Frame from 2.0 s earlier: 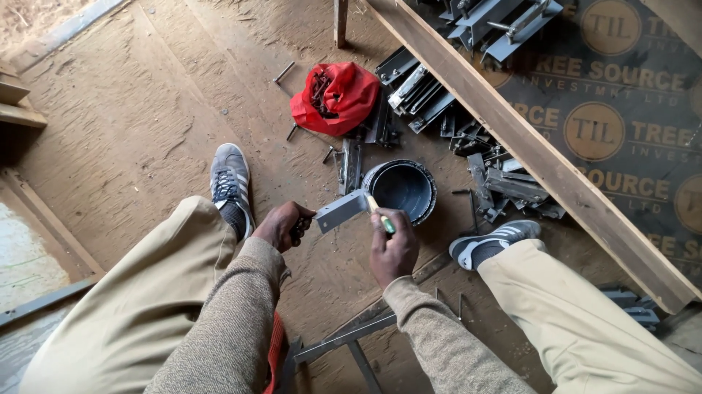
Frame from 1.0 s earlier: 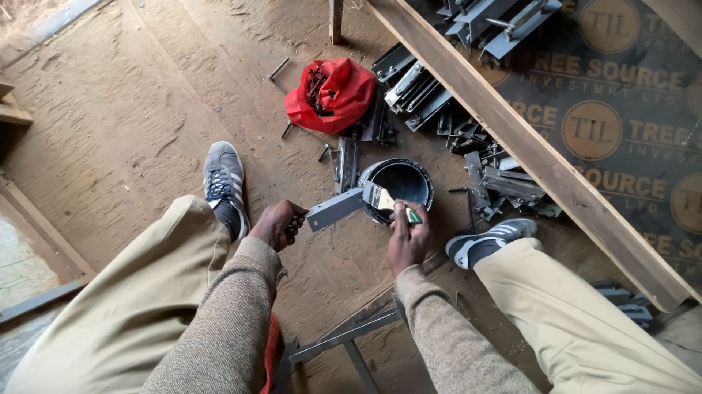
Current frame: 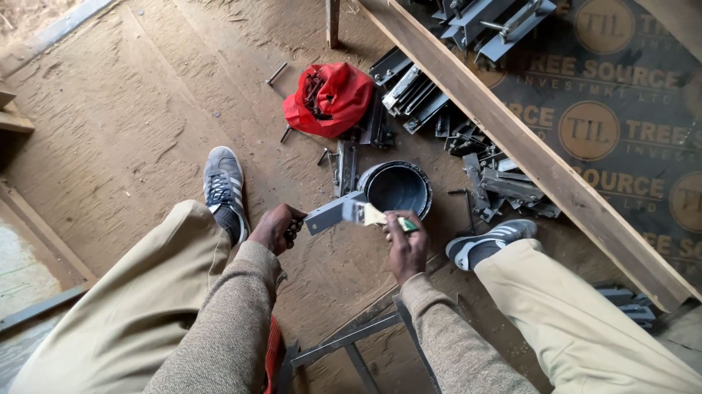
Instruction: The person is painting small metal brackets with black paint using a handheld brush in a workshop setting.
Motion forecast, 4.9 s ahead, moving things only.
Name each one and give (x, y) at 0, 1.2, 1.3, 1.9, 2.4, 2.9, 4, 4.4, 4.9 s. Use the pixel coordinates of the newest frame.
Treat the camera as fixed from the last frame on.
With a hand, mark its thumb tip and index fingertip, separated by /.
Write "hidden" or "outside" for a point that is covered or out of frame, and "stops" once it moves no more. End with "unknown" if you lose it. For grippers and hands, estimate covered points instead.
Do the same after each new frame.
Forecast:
paintbrush with green-tipped handle: (375, 217) (335, 237) (335, 240) (339, 240) (354, 240) (442, 205) (429, 203) stops
gray angle bracket with holes: (333, 213) (335, 211) (335, 211) (335, 210) (340, 209) (353, 218) (281, 167) (283, 170) (289, 112)
left hand: (303, 215)/(300, 221) (302, 215)/(296, 221) (302, 215)/(295, 220) (303, 215)/(298, 221) (309, 220)/(309, 226) (343, 226)/(342, 230) (263, 186)/(280, 191) (275, 195)/(287, 209) (286, 155)/(286, 183)
right hand: (389, 217)/(384, 218) (343, 240)/(342, 241) (351, 237)/(347, 240) (354, 241)/(352, 241) (368, 238)/(365, 240) (446, 223)/(448, 215) (403, 264)/(396, 264) (306, 196)/(316, 200) (305, 170)/(311, 174)

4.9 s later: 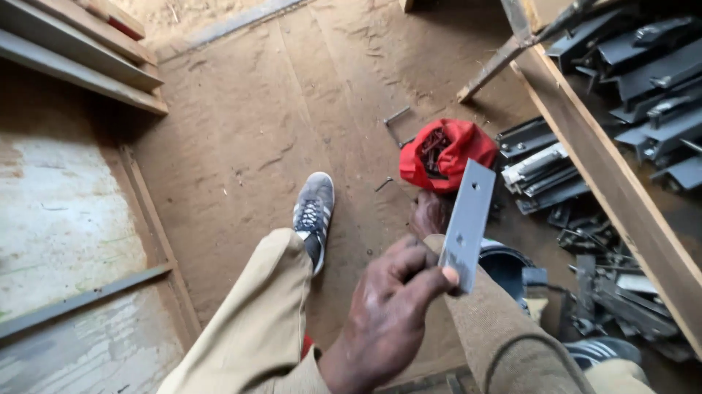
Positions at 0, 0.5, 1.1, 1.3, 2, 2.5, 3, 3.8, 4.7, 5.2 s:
gray angle bracket with holes: (467, 225) (513, 220) (591, 207) (600, 210) (596, 220) (599, 231) (592, 235) (615, 249) (578, 248) (523, 269)
flat metal strip with two bolts: hidden (546, 291) (684, 262) (700, 262) (668, 264) (655, 262) (650, 266) (663, 283) (602, 267) (536, 252)
left hand: (455, 275)/(441, 300) (487, 294)/(468, 303) (514, 249)/(511, 257) (522, 255)/(521, 266) (524, 263)/(518, 274) (528, 271)/(520, 286) (526, 273)/(515, 289) (556, 299)/(536, 312) (536, 291)/(525, 301) (492, 334)/(492, 331)
right hand: (395, 219)/(398, 224) (564, 293)/(567, 289) (678, 289)/(669, 275) (690, 287)/(685, 269) (669, 285)/(646, 262) (666, 280)/(637, 258) (656, 281)/(628, 265) (651, 307)/(665, 274) (612, 285)/(609, 283) (441, 232)/(438, 225)

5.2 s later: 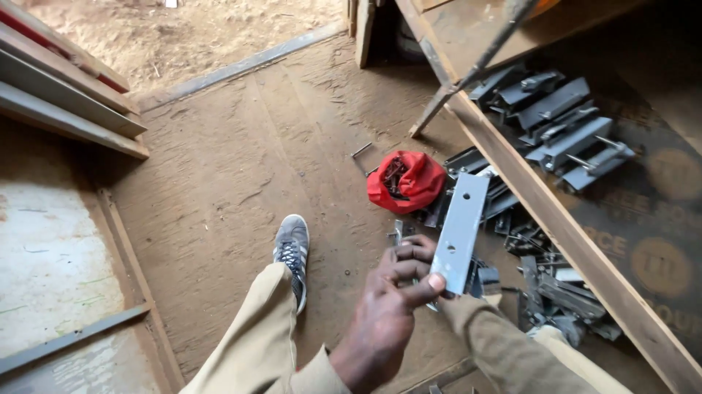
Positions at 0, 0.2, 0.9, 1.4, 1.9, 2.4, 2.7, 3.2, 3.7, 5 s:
gray angle bracket with holes: (461, 232) (428, 210) (372, 181) (479, 217) (519, 211) (528, 220) (527, 220) (518, 231) (536, 221) (564, 258)
flat metal strip with two bolts: (467, 218) (448, 213) hidden hidden hidden hidden hidden hidden hidden (584, 276)
flat metal strip with two bolts: hidden hidden hidden (611, 240) (593, 227) (580, 228) (573, 223) (524, 224) (539, 213) (559, 239)
left hand: (446, 283)/(446, 279) (412, 264)/(417, 270) (364, 234)/(371, 242) (462, 257)/(458, 265) (495, 256)/(491, 262) (499, 262)/(496, 267) (498, 263)/(495, 272) (500, 262)/(498, 267) (509, 265)/(498, 277) (515, 288)/(509, 301)
right hand: (407, 235)/(405, 230) (358, 220)/(357, 215) (385, 197)/(386, 192) (610, 254)/(613, 254) (597, 243)/(596, 239) (587, 243)/(582, 238) (578, 238)/(574, 235) (588, 231)/(592, 237) (568, 228)/(566, 206) (585, 243)/(577, 225)

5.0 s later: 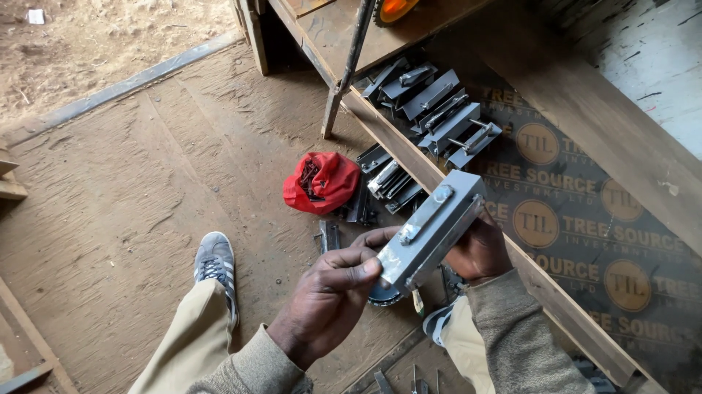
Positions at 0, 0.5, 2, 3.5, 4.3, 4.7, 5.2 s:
paintbrush with green-tipped handle: (417, 298) (417, 298) (417, 298) (417, 298) (417, 298) (417, 298) (408, 280)
gray angle bracket with holes: (431, 231) (407, 219) (367, 272) (373, 283) (375, 276) (336, 271) (340, 290)
flat metal strip with two bolts: (426, 214) (401, 221) hidden hidden hidden (331, 263) (333, 283)
left hand: (379, 265)/(377, 278) (340, 241)/(360, 244) (366, 296)/(368, 277) (364, 281)/(370, 277) (363, 273)/(360, 286) (315, 289)/(316, 296) (314, 310)/(326, 308)
right hand: (456, 214)/(451, 200) (453, 211)/(459, 198) (397, 264)/(403, 239) (380, 288)/(380, 289) (383, 286)/(379, 285) (421, 253)/(418, 254) (406, 297)/(427, 289)

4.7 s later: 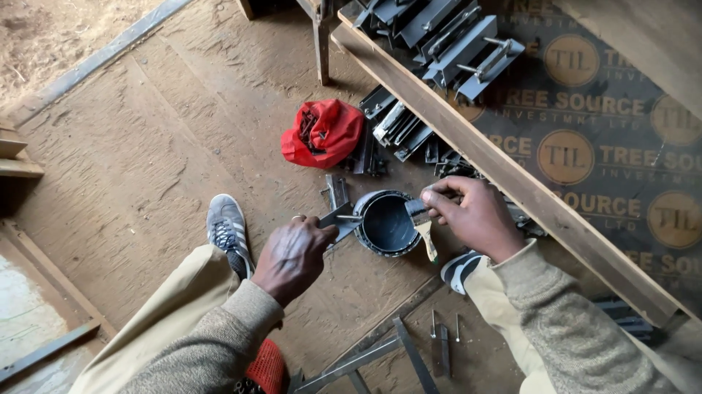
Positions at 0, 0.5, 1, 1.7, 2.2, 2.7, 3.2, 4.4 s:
paintbrush with green-tipped handle: (423, 228) (422, 227) (419, 226) (411, 214) (382, 220) (382, 212) (397, 211) (397, 218)
gray angle bracket with holes: (339, 222) (347, 241) (356, 241) (347, 234) stops
flat metal strip with two bolts: (332, 214) (339, 235) (351, 232) hidden hidden hidden hidden hidden
left hand: (317, 241)/(321, 248) (321, 262)/(334, 260) (332, 258)/(345, 257) (319, 238)/(323, 236) (322, 233)/(320, 232) stops
right hand: (425, 196)/(422, 198) (420, 245)/(444, 236) (421, 244)/(433, 237) (427, 222)/(426, 217) (400, 221)/(398, 215) (404, 215)/(402, 210) (412, 212)/(416, 207) (397, 216)/(401, 216)

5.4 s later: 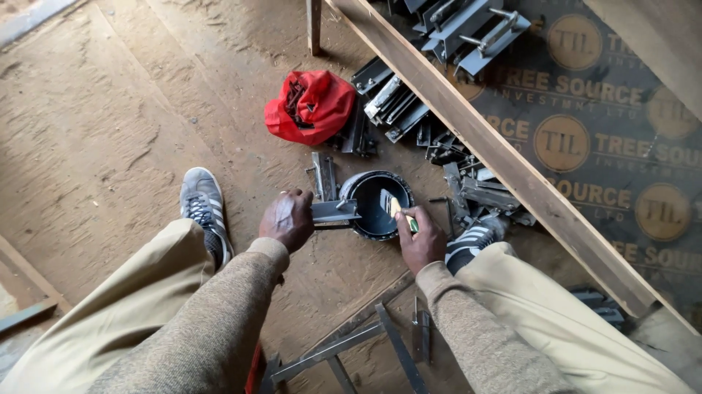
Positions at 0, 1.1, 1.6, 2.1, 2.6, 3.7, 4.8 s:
paintbrush with green-tipped handle: (397, 210) (380, 201) (375, 196) (378, 199) (381, 198) (381, 189) (340, 205)
right hand: (393, 218)/(398, 215) (398, 198)/(401, 199) (389, 192)/(394, 194) (393, 195)/(398, 195) (398, 196)/(404, 196) (392, 185)/(399, 181) (344, 204)/(350, 206)

